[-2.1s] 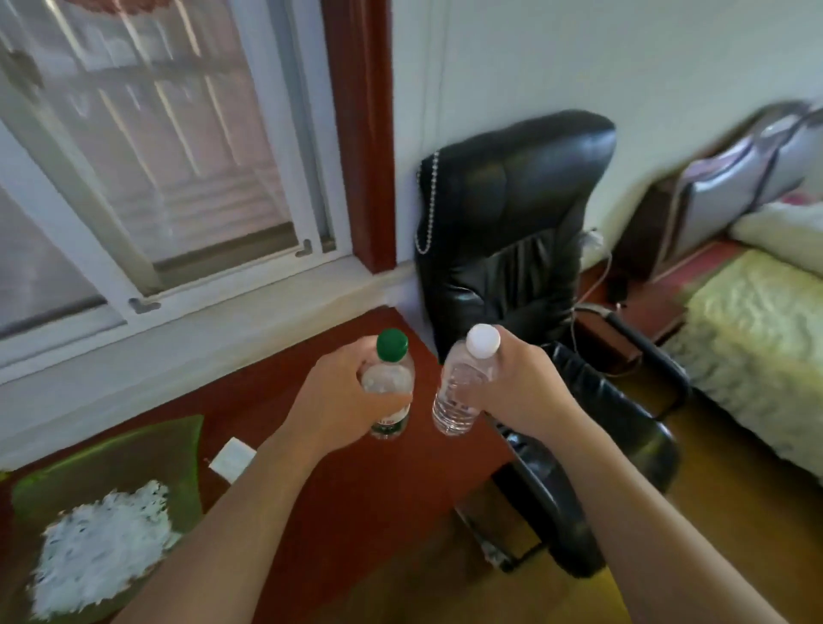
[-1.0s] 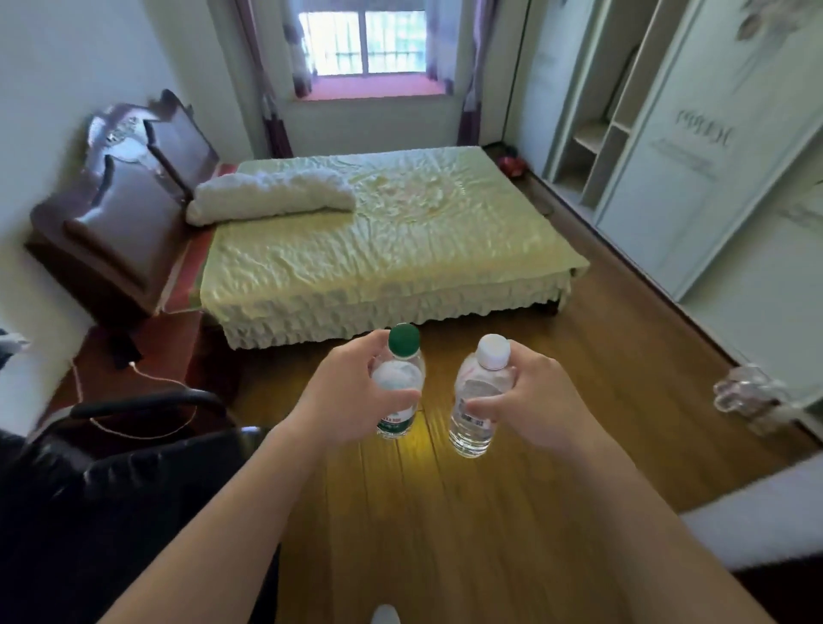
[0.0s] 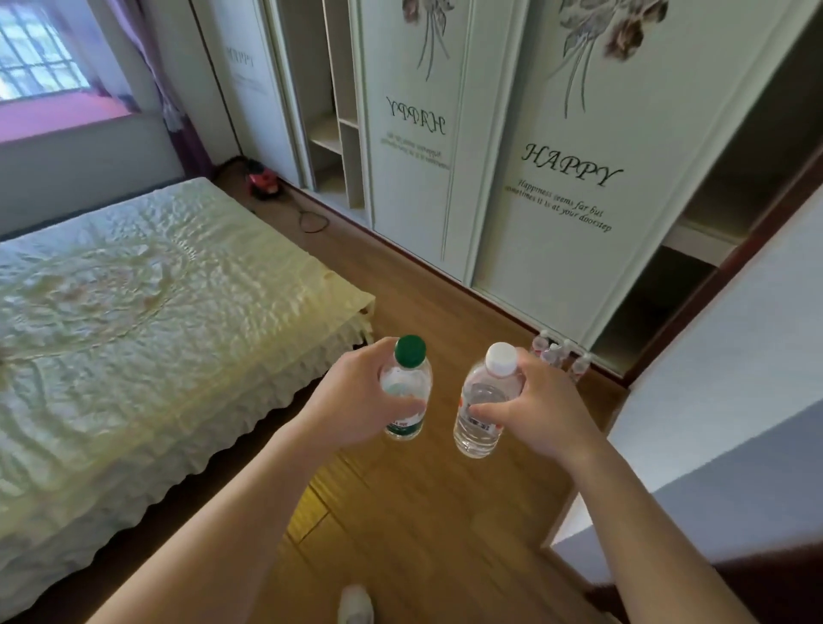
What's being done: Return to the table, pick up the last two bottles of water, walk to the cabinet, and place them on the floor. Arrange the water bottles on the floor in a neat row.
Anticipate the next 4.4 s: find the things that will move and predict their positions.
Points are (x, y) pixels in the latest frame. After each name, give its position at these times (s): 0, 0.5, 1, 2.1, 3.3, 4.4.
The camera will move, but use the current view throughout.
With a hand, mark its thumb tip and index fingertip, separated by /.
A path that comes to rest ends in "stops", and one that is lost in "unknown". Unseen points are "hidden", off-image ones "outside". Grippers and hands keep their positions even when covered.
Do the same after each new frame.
green-capped water bottle: (406, 387) (456, 264) (507, 226) (506, 288) (501, 338) (499, 340)
white-capped water bottle with red label: (487, 401) (508, 276) (545, 234) (530, 287) (521, 339) (517, 342)
left hand: (424, 402)/(420, 361) (466, 244)/(468, 221) (523, 203)/(527, 184) (514, 272)/(519, 263) (504, 327)/(513, 316) (547, 308)/(554, 298)
right hand: (466, 409)/(485, 363) (490, 257)/(513, 238) (540, 214)/(549, 202) (525, 275)/(533, 264) (515, 329)/(525, 322) (555, 308)/(565, 302)

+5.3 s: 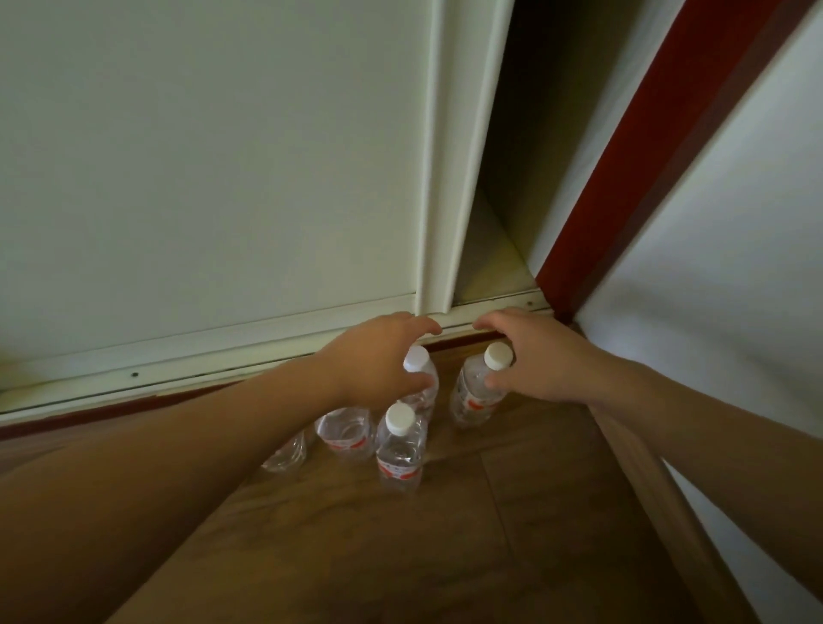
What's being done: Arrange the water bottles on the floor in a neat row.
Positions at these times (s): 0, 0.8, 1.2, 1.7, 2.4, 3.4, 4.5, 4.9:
white-capped water bottle with red label: (417, 385) (420, 386) (443, 372) (456, 381) (451, 385) (448, 386) (463, 377) (472, 378)
white-capped water bottle with red label: (480, 385) (485, 382) (502, 369) (507, 364) (505, 372) (504, 369) (512, 368) (514, 369)
left hand: (436, 378)/(443, 327) (429, 375)/(435, 358) (432, 355)/(454, 355) (463, 364)/(475, 359) (465, 372)/(475, 360) (439, 366)/(465, 373) (468, 361)/(476, 341) (480, 363)/(485, 341)
right hand: (482, 377)/(469, 314) (482, 378)/(476, 349) (499, 360)/(494, 332) (504, 350)/(499, 322) (500, 363)/(496, 334) (499, 360)/(495, 330) (507, 355)/(501, 326) (508, 360)/(499, 329)

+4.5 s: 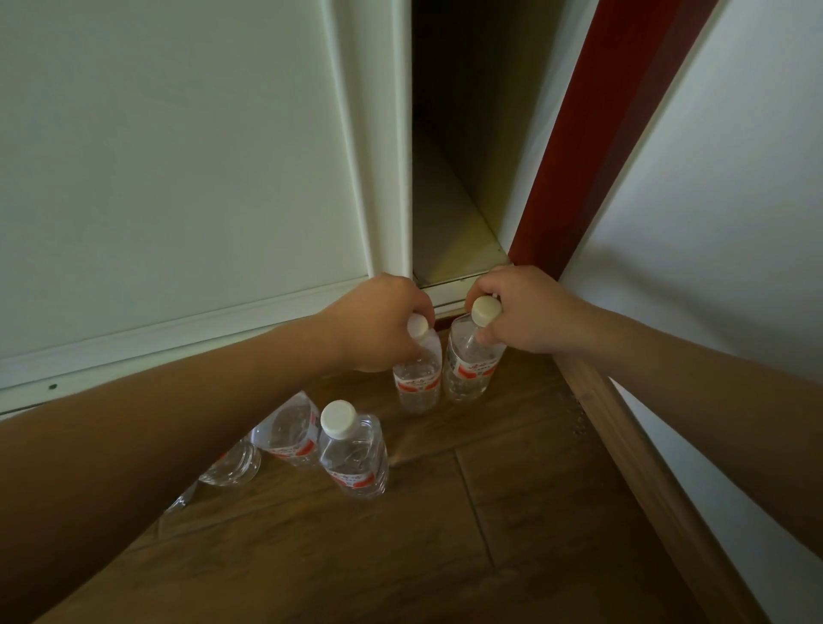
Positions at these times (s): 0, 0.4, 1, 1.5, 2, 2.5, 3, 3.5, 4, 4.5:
white-capped water bottle with red label: (285, 428) (285, 428) (285, 428) (285, 428) (285, 428) (285, 428) (285, 428) (285, 428) (287, 430) (297, 411)
white-capped water bottle with red label: (352, 450) (352, 450) (352, 450) (352, 450) (352, 450) (352, 450) (352, 450) (352, 450) (347, 456) (360, 427)
white-capped water bottle with red label: (418, 365) (430, 365) (440, 360) (437, 354) (437, 353) (438, 353) (404, 372) stops
left hand: (424, 347)/(433, 323) (439, 348)/(445, 323) (451, 343)/(453, 317) (448, 341)/(451, 314) (446, 343)/(452, 311) (450, 345)/(452, 306) (424, 343)/(428, 291) (320, 377)/(329, 321) (275, 418)/(286, 390) (287, 392)/(300, 362)
right hand: (469, 338)/(462, 305) (471, 343)/(461, 309) (484, 338)/(466, 308) (479, 330)/(467, 301) (480, 331)/(467, 294) (482, 334)/(471, 285) (481, 321)/(467, 263) (347, 381)/(324, 323) (317, 457)/(306, 420) (339, 416)/(323, 391)

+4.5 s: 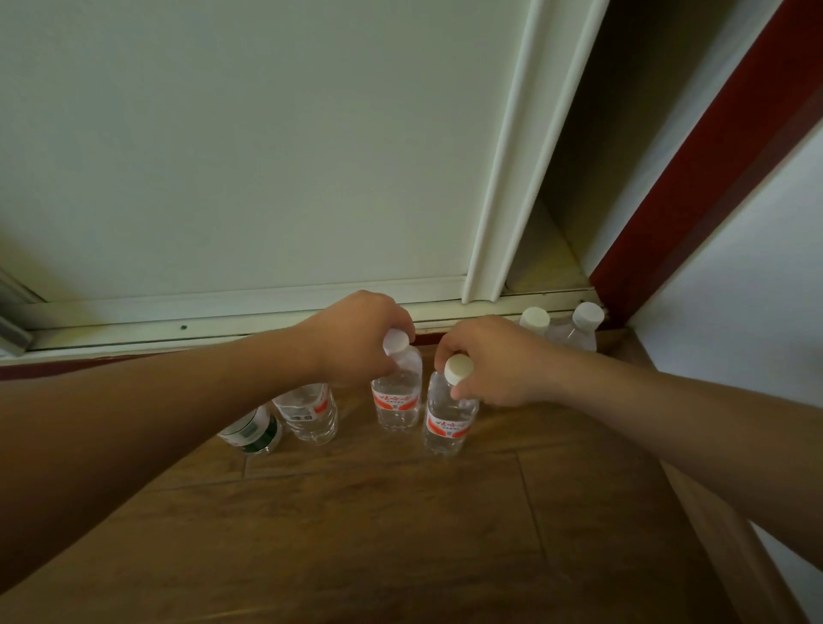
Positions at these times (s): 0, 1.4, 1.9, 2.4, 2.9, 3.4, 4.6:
white-capped water bottle with red label: (397, 382) (429, 361) (428, 364) (429, 367) (428, 369) (430, 364) (428, 371)
white-capped water bottle with red label: (451, 407) (475, 361) stops
left hand: (402, 361)/(414, 338) (442, 342)/(445, 320) (440, 345)/(445, 321) (440, 351)/(443, 323) (441, 353)/(445, 328) (441, 346)/(446, 323) (441, 360)/(445, 323)
right hand: (448, 389)/(434, 366) (477, 340)/(458, 321) (476, 340)/(454, 319) (475, 343)/(457, 314) (474, 339)/(459, 312) (474, 335)/(461, 306) (477, 337)/(460, 302)

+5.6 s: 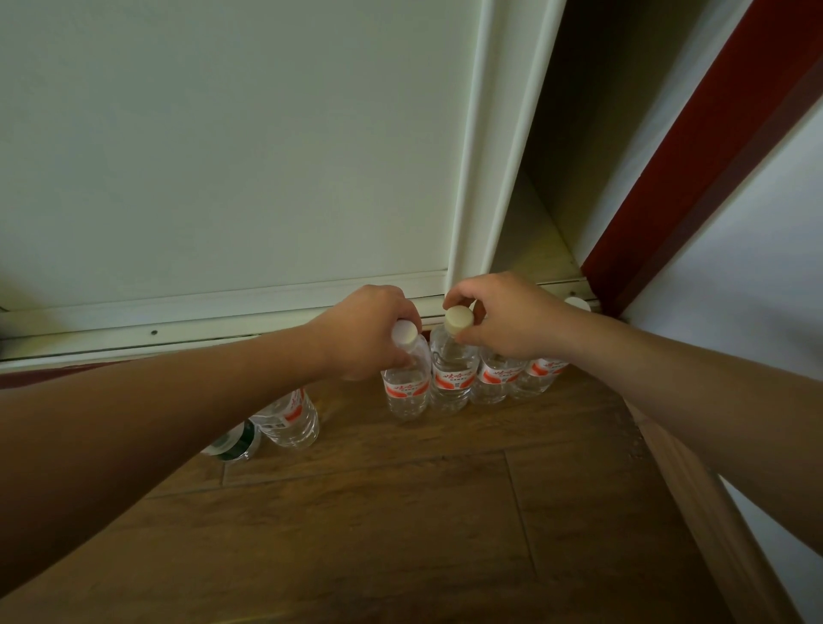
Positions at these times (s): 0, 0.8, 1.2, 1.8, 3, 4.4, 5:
green-capped water bottle: (228, 437) (228, 437) (228, 437) (228, 437) (228, 437) (228, 437) (225, 407)
white-capped water bottle with red label: (284, 414) (284, 414) (284, 414) (284, 414) (284, 414) (284, 414) (287, 397)
left hand: (417, 355)/(420, 328) (417, 354)/(422, 326) (418, 358)/(424, 327) (415, 361)/(419, 322) (403, 355)/(407, 305) (159, 408)/(170, 367) (186, 385)/(193, 354)
right hand: (454, 334)/(441, 306) (453, 335)/(438, 304) (452, 337)/(438, 302) (454, 338)/(439, 297) (452, 333)/(437, 285) (216, 384)/(204, 344) (259, 380)/(239, 357)

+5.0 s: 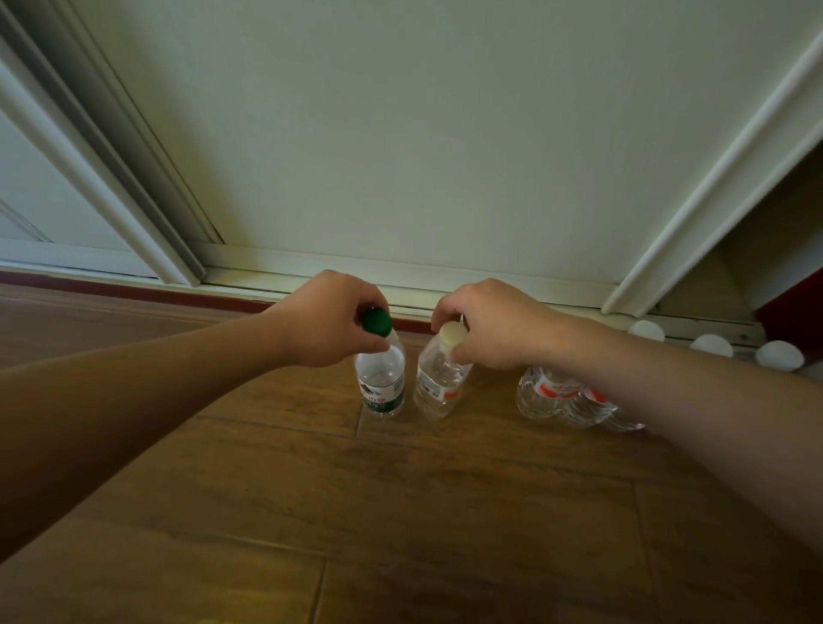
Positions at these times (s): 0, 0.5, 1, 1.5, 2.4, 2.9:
green-capped water bottle: (379, 367) (420, 361) (454, 357) (457, 358) stops
white-capped water bottle with red label: (442, 372) (481, 367) (510, 363) stops
left hand: (388, 339)/(392, 313) (443, 335)/(432, 311) (486, 330)/(468, 307) (493, 333)/(476, 310) (498, 337)/(481, 314) (494, 343)/(482, 315)
right hand: (448, 350)/(430, 325) (469, 341)/(476, 321) (498, 335)/(509, 319) (503, 341)/(515, 326) (513, 351)/(516, 322) (514, 355)/(517, 319)

